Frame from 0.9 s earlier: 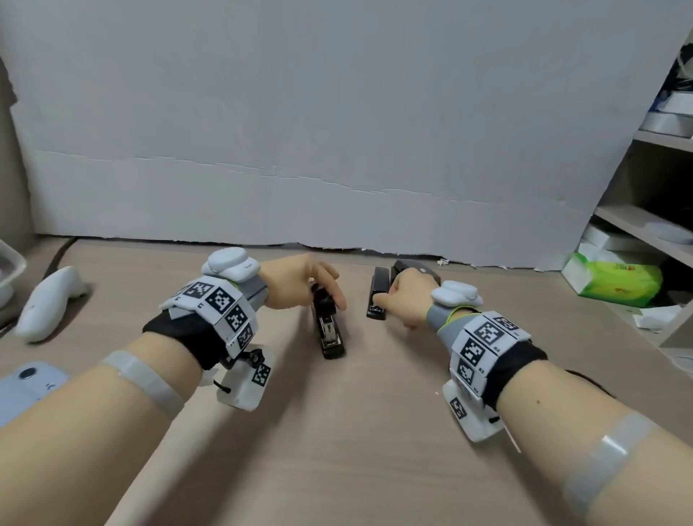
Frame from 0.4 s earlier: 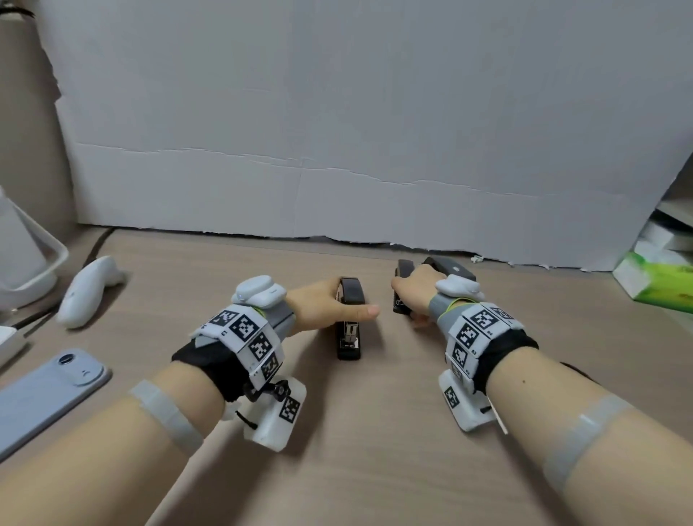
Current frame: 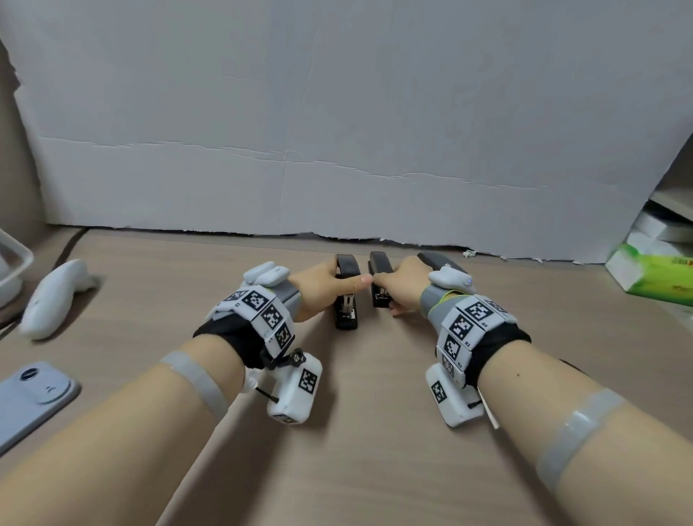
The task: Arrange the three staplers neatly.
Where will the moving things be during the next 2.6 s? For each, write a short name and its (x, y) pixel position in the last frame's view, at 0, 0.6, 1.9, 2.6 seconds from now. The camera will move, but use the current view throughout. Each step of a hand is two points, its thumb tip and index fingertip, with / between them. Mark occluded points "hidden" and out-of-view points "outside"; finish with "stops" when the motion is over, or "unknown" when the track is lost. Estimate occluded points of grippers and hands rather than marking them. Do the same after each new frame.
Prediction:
black stapler: (346, 291) (347, 268) stops
small black stapler: (380, 279) (366, 266) stops
dark gray stapler: (440, 264) (440, 264) (398, 269) (389, 267)
left hand: (369, 282)/(370, 282) (371, 250)/(367, 248) (343, 288)/(341, 270) (334, 273)/(330, 273)
right hand: (368, 277)/(381, 289) (360, 257)/(371, 272) (379, 252)/(393, 265) (392, 239)/(409, 256)

